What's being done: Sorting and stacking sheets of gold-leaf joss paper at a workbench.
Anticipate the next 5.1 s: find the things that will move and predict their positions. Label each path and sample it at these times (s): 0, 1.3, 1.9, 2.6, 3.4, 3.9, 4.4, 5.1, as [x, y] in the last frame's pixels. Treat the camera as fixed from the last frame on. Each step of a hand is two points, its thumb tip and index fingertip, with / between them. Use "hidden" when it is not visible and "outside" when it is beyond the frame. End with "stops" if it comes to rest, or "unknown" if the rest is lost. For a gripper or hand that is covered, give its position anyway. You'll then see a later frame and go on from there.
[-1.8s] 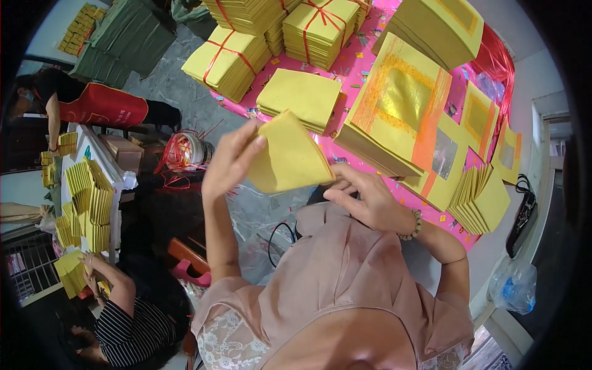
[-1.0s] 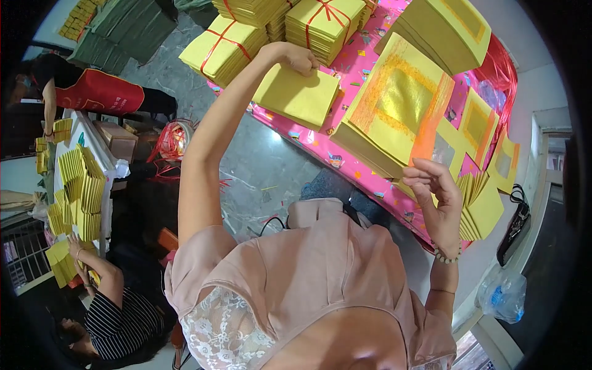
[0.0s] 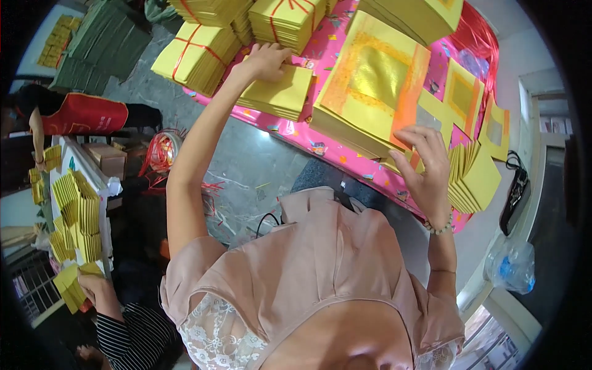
bunch of gold-leaf joss paper sheets: [376, 76] [381, 78] [384, 77] [388, 82] [383, 87] [397, 62] [429, 101] [430, 125]
left hand: [281, 70]/[287, 62] [359, 131]/[366, 120] [365, 134]/[383, 102] [362, 114]/[394, 102] [367, 108]/[367, 86] [389, 92]/[384, 82] [400, 111]/[394, 83] [419, 123]/[420, 88]
right hand: [399, 152]/[403, 136] [398, 138]/[397, 137] [402, 133]/[402, 131] [403, 126]/[405, 106] [412, 106]/[409, 96] [422, 108]/[429, 88] [433, 119]/[428, 99] [432, 136]/[433, 112]

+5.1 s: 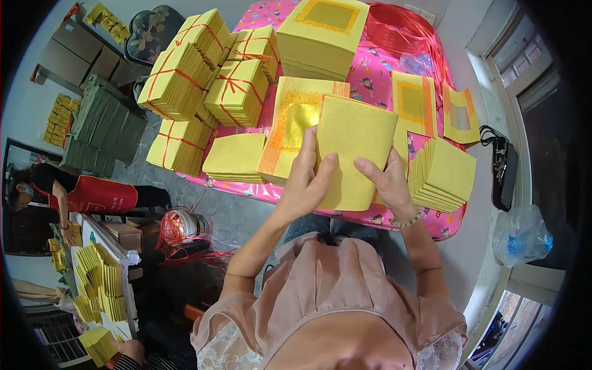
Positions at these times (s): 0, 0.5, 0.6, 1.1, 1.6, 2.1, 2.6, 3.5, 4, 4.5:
bunch of gold-leaf joss paper sheets: [354, 151] [358, 156] [358, 156] [345, 128] [333, 138] [333, 132] [327, 129] [353, 135] [357, 136] [363, 144]
left hand: [335, 155]/[329, 125] [338, 158]/[332, 138] [339, 156]/[334, 137] [318, 139]/[315, 128] [310, 145]/[310, 133] [311, 140]/[309, 130] [314, 139]/[308, 127] [340, 129]/[339, 110] [348, 127]/[347, 115] [348, 142]/[345, 120]
right hand: [357, 160]/[359, 137] [358, 166]/[365, 140] [358, 165]/[364, 141] [344, 150]/[348, 126] [350, 146]/[368, 95] [355, 130]/[373, 83] [341, 113]/[338, 102] [367, 123]/[361, 110] [372, 121]/[362, 113] [375, 140]/[375, 120]

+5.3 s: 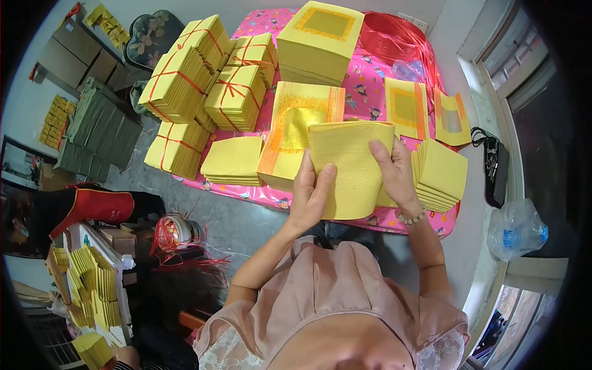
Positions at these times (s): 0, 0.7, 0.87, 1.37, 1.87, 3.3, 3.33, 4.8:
bunch of gold-leaf joss paper sheets: [352, 168] [332, 182] [327, 179] [314, 176] [297, 162] [228, 154] [229, 154] [234, 163]
left hand: [333, 166]/[331, 143] [311, 171]/[312, 148] [304, 169]/[304, 146] [287, 170]/[284, 146] [267, 163]/[259, 139] [231, 124]/[230, 129] [233, 124]/[232, 129] [246, 142]/[243, 141]
right hand: [372, 144]/[362, 131] [355, 158]/[355, 172] [347, 169]/[348, 182] [331, 189]/[356, 198] [324, 198]/[347, 199] [346, 359]/[357, 368] [356, 360]/[367, 368] [338, 210]/[337, 204]

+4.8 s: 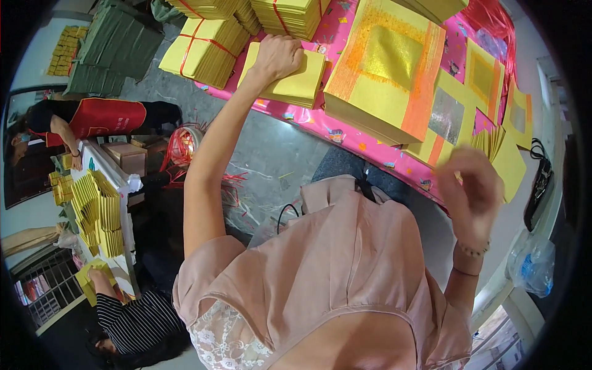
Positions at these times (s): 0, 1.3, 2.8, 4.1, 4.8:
left hand: [300, 50]/[295, 48] [308, 70]/[300, 43] [394, 130]/[404, 103] [389, 129]/[400, 102] [393, 124]/[403, 99]
right hand: [437, 183]/[441, 177] [417, 128]/[420, 124] [422, 140]/[422, 119] [427, 138]/[429, 125] [422, 134]/[428, 121]

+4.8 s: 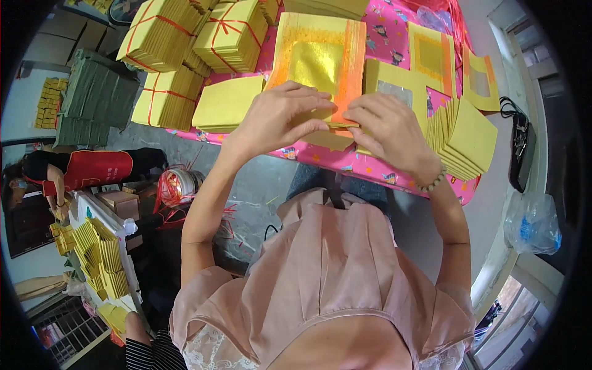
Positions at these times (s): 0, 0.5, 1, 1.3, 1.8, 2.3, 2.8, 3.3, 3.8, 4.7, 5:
bunch of gold-leaf joss paper sheets: [315, 67] [319, 62] [322, 77] [324, 85] [334, 76] [308, 35] [336, 50] [355, 81] [363, 89] [368, 90] [368, 86]
left hand: [323, 130]/[329, 105] [293, 104]/[318, 72] [303, 127]/[328, 96] [289, 140]/[320, 81] [309, 95]/[311, 83] [301, 59]/[303, 58] [329, 83]/[324, 73] [344, 88]/[325, 47] [354, 100]/[332, 54] [362, 81]/[348, 44] [366, 72]/[353, 45]
right hand: [355, 131]/[356, 117] [366, 112]/[362, 98] [364, 110]/[342, 97] [363, 103]/[351, 86] [366, 90]/[361, 81] [377, 76]/[391, 59] [355, 76]/[358, 54] [371, 108]/[372, 68] [382, 109]/[379, 69] [384, 92]/[381, 65] [387, 83]/[378, 65]

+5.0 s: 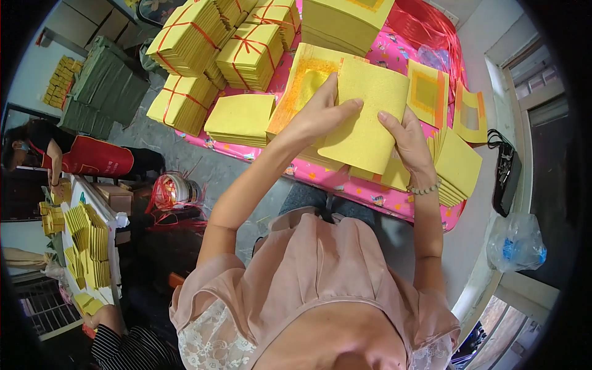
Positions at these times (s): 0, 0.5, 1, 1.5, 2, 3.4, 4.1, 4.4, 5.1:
bunch of gold-leaf joss paper sheets: [365, 115] [373, 120] [375, 127] [373, 131] [371, 134] [342, 137] [322, 113] [318, 120] [306, 152]
left hand: [365, 101]/[357, 77] [368, 109]/[358, 84] [370, 121]/[360, 90] [367, 121]/[361, 96] [361, 120]/[356, 96] [333, 117]/[329, 92] [306, 99]/[299, 78] [303, 107]/[297, 83] [293, 142]/[290, 115]
right hand: [382, 112]/[376, 96] [382, 126]/[386, 98] [384, 138]/[387, 106] [390, 132]/[388, 110] [405, 112]/[394, 100] [359, 150]/[375, 169] [346, 161]/[357, 170] [348, 144]/[351, 154] [337, 134]/[334, 131]

